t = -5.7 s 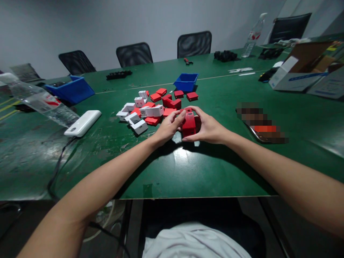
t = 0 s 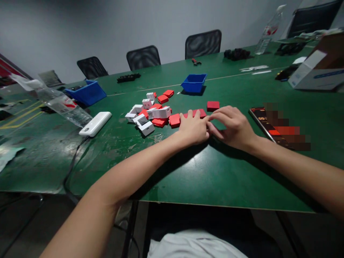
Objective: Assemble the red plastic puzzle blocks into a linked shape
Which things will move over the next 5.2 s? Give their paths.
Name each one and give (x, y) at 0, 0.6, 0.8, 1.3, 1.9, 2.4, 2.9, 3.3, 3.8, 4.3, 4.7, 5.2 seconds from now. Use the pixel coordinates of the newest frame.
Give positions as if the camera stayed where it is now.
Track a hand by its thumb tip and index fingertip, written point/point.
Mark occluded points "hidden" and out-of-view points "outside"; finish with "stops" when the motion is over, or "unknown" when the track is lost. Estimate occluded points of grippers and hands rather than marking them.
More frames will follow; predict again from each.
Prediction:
red U-shaped plastic block: (187, 116) (199, 147) (206, 147) (201, 134) (186, 119) (201, 128) stops
dark red square block: (199, 113) (201, 120) (200, 114) (196, 117) (190, 113) (186, 110) stops
dark red square block: (213, 106) (212, 106) (210, 105) (199, 112) (189, 118) stops
left hand: (210, 129)/(209, 118) (205, 149)/(210, 131) (209, 160)/(218, 139) (203, 145)/(205, 128) (186, 115)/(184, 114) (200, 129)/(199, 118) (198, 125)/(198, 125) stops
right hand: (209, 124)/(209, 124) (199, 125)/(204, 105) (196, 116)/(201, 101) (198, 119)/(193, 111) (199, 125)/(191, 117) (199, 124)/(193, 120) stops

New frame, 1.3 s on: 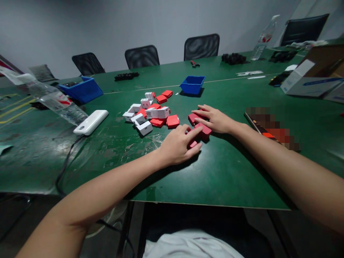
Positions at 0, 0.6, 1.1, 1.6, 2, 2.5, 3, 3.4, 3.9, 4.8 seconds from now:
red U-shaped plastic block: (199, 135) (185, 119) (200, 129) stops
dark red square block: (193, 118) (188, 114) (184, 111) stops
dark red square block: (197, 113) (187, 119) stops
left hand: (201, 146)/(203, 129) (185, 116)/(182, 115) (199, 129)/(198, 118) (197, 126)/(196, 126) stops
right hand: (196, 120)/(191, 112) (197, 126)/(189, 118) (198, 125)/(191, 121) stops

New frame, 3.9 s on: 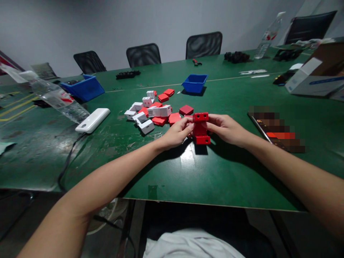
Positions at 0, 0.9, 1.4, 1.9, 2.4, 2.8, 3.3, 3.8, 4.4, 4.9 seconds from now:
red U-shaped plastic block: (201, 128) (201, 129) (201, 130) (184, 135) (186, 131) (187, 133) (199, 134) (198, 135) (197, 133) (198, 125)
left hand: (199, 125)/(199, 124) (200, 125)/(199, 124) (200, 125)/(198, 124) (184, 131)/(183, 130) (185, 127)/(184, 127) (186, 129)/(187, 126) (199, 130)/(196, 129) (200, 132)/(199, 129) (204, 155)/(201, 126) (198, 140)/(186, 119)
right hand: (201, 125)/(192, 121) (201, 125)/(193, 121) (201, 126)/(192, 121) (187, 130)/(179, 127) (184, 128)/(185, 132) (188, 129)/(188, 133) (202, 130)/(200, 133) (202, 131)/(200, 132) (198, 132)/(200, 130) (199, 130)/(200, 120)

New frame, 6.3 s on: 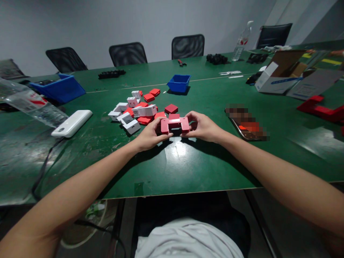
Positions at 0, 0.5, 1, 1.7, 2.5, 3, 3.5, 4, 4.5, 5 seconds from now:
left hand: (174, 136)/(171, 123) (173, 131)/(169, 116) (170, 126)/(165, 113) (174, 130)/(170, 119) (176, 137)/(176, 134) (175, 134)/(171, 124) (175, 140)/(173, 124) (175, 140)/(173, 124) (172, 138)/(172, 124) (175, 138)/(174, 120)
right hand: (181, 137)/(184, 123) (179, 136)/(182, 122) (178, 137)/(176, 119) (180, 136)/(181, 127) (185, 134)/(182, 126) (187, 130)/(187, 124) (182, 135)/(180, 117) (180, 137)/(180, 122) (177, 137)/(178, 118) (176, 137)/(178, 116)

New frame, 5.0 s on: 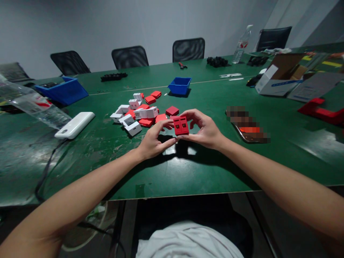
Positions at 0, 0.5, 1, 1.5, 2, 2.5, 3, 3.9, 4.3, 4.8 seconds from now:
left hand: (177, 140)/(175, 123) (173, 141)/(174, 122) (173, 137)/(171, 123) (176, 135)/(173, 124) (176, 138)/(171, 120) (174, 138)/(171, 127) (171, 136)/(169, 128) (177, 134)/(168, 128) (177, 139)/(169, 127) (174, 139)/(167, 126)
right hand: (177, 139)/(179, 118) (177, 145)/(174, 123) (184, 136)/(181, 121) (182, 137)/(182, 122) (181, 139)/(182, 123) (183, 141)/(187, 128) (180, 139)/(180, 127) (181, 138)/(181, 124) (182, 142)/(183, 126) (181, 138)/(182, 124)

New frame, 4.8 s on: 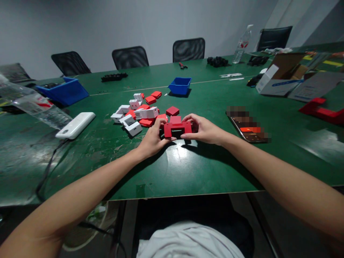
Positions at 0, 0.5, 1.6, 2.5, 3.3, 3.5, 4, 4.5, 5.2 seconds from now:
left hand: (175, 139)/(168, 126) (176, 137)/(168, 123) (173, 133)/(169, 123) (178, 141)/(173, 125) (176, 142)/(178, 135) (176, 142)/(179, 136) (173, 135)/(179, 125) (171, 125)/(171, 122) (166, 120)/(169, 122)
right hand: (181, 138)/(183, 124) (181, 139)/(182, 123) (182, 140)/(182, 130) (184, 139)/(181, 127) (188, 134)/(188, 124) (188, 133)/(188, 123) (186, 134)/(183, 118) (183, 125)/(184, 121) (182, 133)/(184, 121)

